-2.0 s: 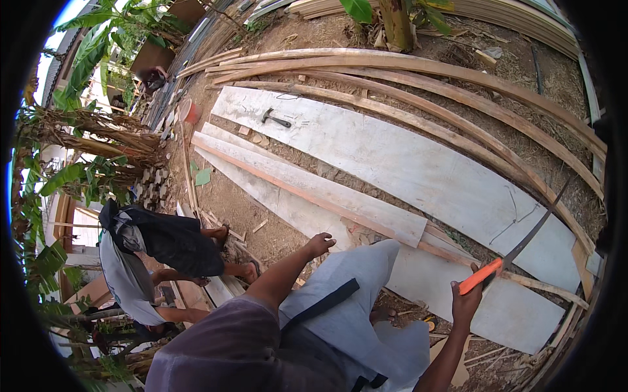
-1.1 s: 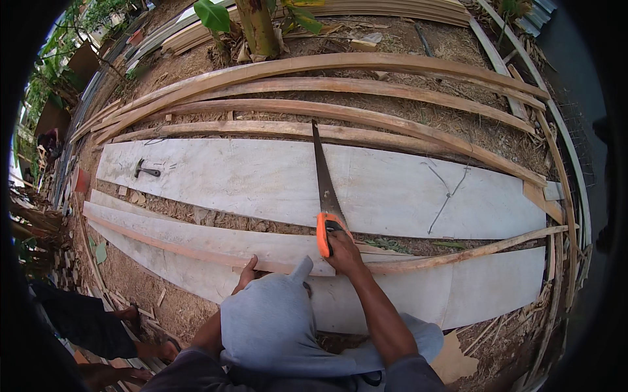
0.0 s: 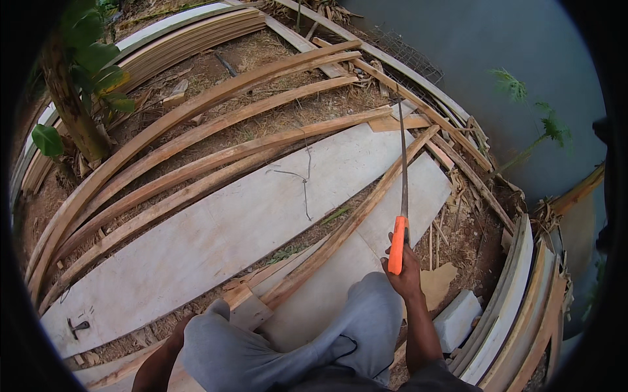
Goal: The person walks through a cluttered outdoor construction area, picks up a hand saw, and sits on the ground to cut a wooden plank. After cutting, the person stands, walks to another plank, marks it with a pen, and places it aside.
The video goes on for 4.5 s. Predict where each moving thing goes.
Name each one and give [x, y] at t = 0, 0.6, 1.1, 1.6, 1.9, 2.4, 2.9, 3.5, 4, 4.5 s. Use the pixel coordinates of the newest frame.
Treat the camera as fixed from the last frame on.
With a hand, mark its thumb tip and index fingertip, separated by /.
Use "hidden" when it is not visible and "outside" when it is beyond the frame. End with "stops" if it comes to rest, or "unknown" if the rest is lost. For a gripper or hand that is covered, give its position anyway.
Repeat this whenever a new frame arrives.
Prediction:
hand saw with orange handle: [404, 196] [355, 219] [313, 238] [278, 273] [373, 228] [383, 251] stops
long wooden plank with attached white board: [247, 302] [230, 291] [210, 264] [213, 257] [208, 264] [192, 253] [182, 250] [200, 258] [204, 258] [194, 258]
short wooden offcut: hidden hidden hidden hidden [424, 334] [424, 334] [394, 358] [407, 342] [421, 327] [421, 327]
left hand: [198, 317]/[199, 316] [203, 328]/[184, 306] [187, 296]/[174, 272] [209, 274]/[189, 247] [199, 271]/[180, 247] [179, 260]/[166, 238] [175, 260]/[162, 242] [190, 268]/[171, 245] [201, 271]/[178, 248] [181, 269]/[166, 246]
right hand: [384, 260]/[390, 241] [366, 287]/[365, 274] [339, 296]/[340, 278] [318, 317]/[323, 313] [378, 286]/[387, 278] [361, 299]/[371, 285] [366, 373]/[384, 375] [380, 356]/[399, 358] [376, 311]/[391, 298] [372, 287]/[384, 276]

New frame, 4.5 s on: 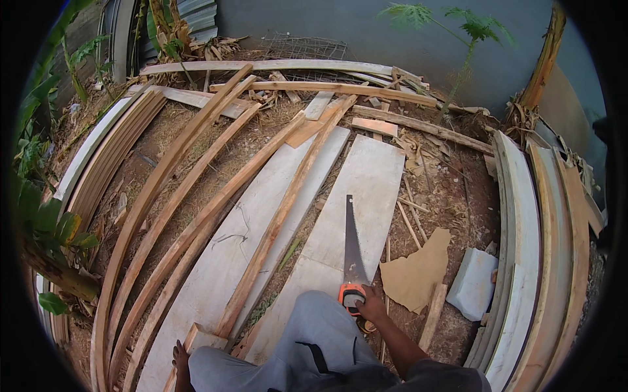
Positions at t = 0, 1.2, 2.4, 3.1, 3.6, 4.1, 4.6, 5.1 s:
long wooden plank with attached white board: [204, 340] [287, 207] [287, 207] [215, 341] [211, 351] [210, 363] [225, 376] [218, 369]
small wooden block: hidden [378, 141] [343, 236] [255, 337] [252, 348] [257, 320] [291, 286] [264, 281]
left hand: [196, 354]/[176, 341] [327, 213]/[319, 216] [248, 287]/[238, 272] [215, 358]/[199, 341] [204, 366]/[194, 350] [208, 378]/[196, 365] outside/[197, 391] outside
right hand: [357, 303]/[365, 286] [376, 143]/[385, 145] [350, 239]/[341, 237] [261, 346]/[264, 334] [261, 355]/[262, 345] [254, 319]/[245, 325] [289, 290]/[272, 292] [258, 317]/[244, 320]

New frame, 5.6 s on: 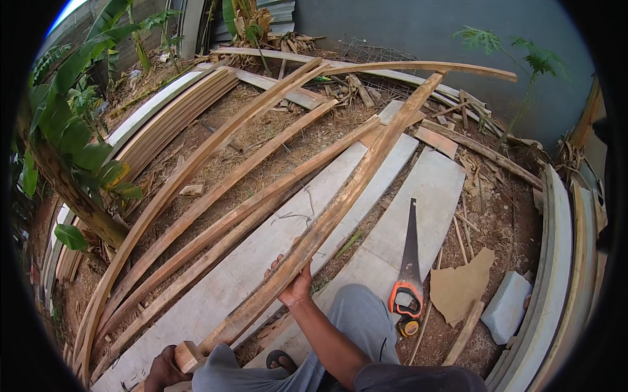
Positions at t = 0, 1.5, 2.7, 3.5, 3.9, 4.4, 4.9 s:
long wooden plank with attached white board: [193, 355] [232, 375] [253, 314] [280, 295] [259, 324] [191, 341] [147, 362]
small wooden block: [297, 245] [309, 289] hidden [474, 186] [446, 182] [402, 176] [351, 171]
medium-length wooden beam: [417, 66] [417, 66] [417, 66] [437, 121] [405, 121] [343, 155] [179, 202]
left hand: [192, 373]/[177, 349] [190, 390]/[187, 377] [303, 297]/[292, 298] [225, 320]/[222, 335] [243, 323]/[239, 335] [254, 299]/[252, 311] [265, 305]/[264, 309]
right hand: [311, 256]/[288, 253] [314, 302]/[302, 305] [288, 298]/[276, 298] [471, 179]/[475, 180] [475, 187]/[484, 164] [393, 250]/[371, 257] [145, 237]/[156, 219]

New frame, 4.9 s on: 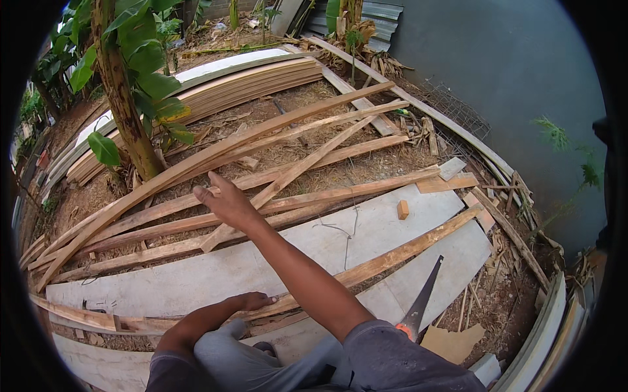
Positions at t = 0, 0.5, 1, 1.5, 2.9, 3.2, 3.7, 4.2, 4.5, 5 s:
long wooden plank with attached white board: [162, 325] [163, 326] [124, 335] [124, 335] [124, 335] [171, 342] [149, 341] [194, 315] [252, 285] [224, 295]
medium-length wooden beam: [289, 176] [289, 176] [299, 174] [288, 221] [235, 120] stops
left hand: [276, 298]/[269, 300] [277, 305]/[263, 301] [235, 268]/[220, 241] [210, 342]/[202, 322] [226, 290]/[224, 262] [194, 346]/[191, 326] [174, 337]/[171, 327] [189, 328]/[186, 317] [257, 298]/[249, 290] [280, 291]/[276, 283]
right hand: [202, 194]/[216, 179] [324, 285]/[321, 279] [294, 336]/[290, 327] [312, 221]/[305, 228] [333, 316]/[333, 300] [380, 307]/[387, 299] [372, 311]/[380, 302] [390, 288]/[389, 287] [402, 229]/[405, 224] [404, 208]/[411, 201]

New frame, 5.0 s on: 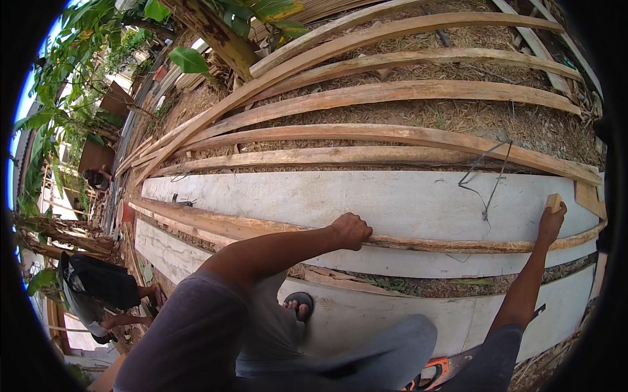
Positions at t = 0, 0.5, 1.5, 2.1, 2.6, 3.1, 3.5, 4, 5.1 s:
hand saw with orange handle: [463, 359] [463, 359] [463, 359] [463, 359] [463, 359] [476, 351] [498, 391] [358, 307] [357, 296]
long wooden plank with attached white board: [285, 232] [266, 240] [302, 251] [348, 222] [354, 219] [351, 209] [351, 210] [355, 207] [355, 206]
small wooden block: [553, 203] [487, 324] [337, 288] [348, 245] stops
left hand: [358, 247]/[360, 235] [246, 259]/[242, 217] [264, 261]/[266, 239] [327, 205]/[311, 213] [331, 205]/[315, 207] [326, 232]/[328, 194] [321, 233]/[329, 193] [325, 230]/[328, 190] [325, 228]/[327, 188]
right hand: [551, 209]/[561, 205] [493, 326]/[501, 323] [344, 299]/[357, 280] [342, 247]/[359, 242] [377, 283]/[396, 271] [410, 375]/[427, 369] outside [337, 352]/[347, 355] [338, 343]/[345, 346]

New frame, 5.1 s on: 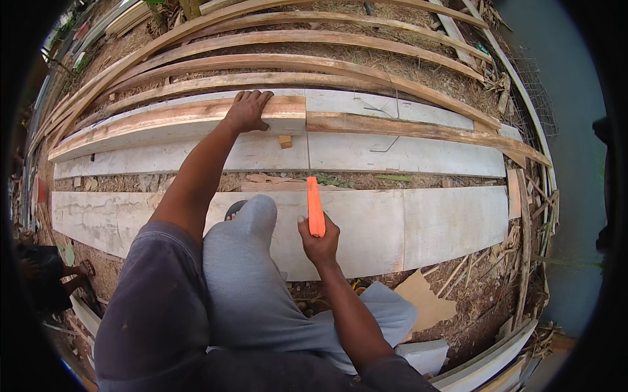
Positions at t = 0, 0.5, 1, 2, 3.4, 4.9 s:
hand saw with orange handle: [310, 169] [309, 144] [313, 177] [308, 180] [310, 149] [311, 213]
right hand: [301, 222]/[307, 226] [302, 193]/[307, 197] [302, 230]/[314, 223] [290, 242]/[302, 233] [290, 206]/[300, 199] [291, 279]/[304, 261]

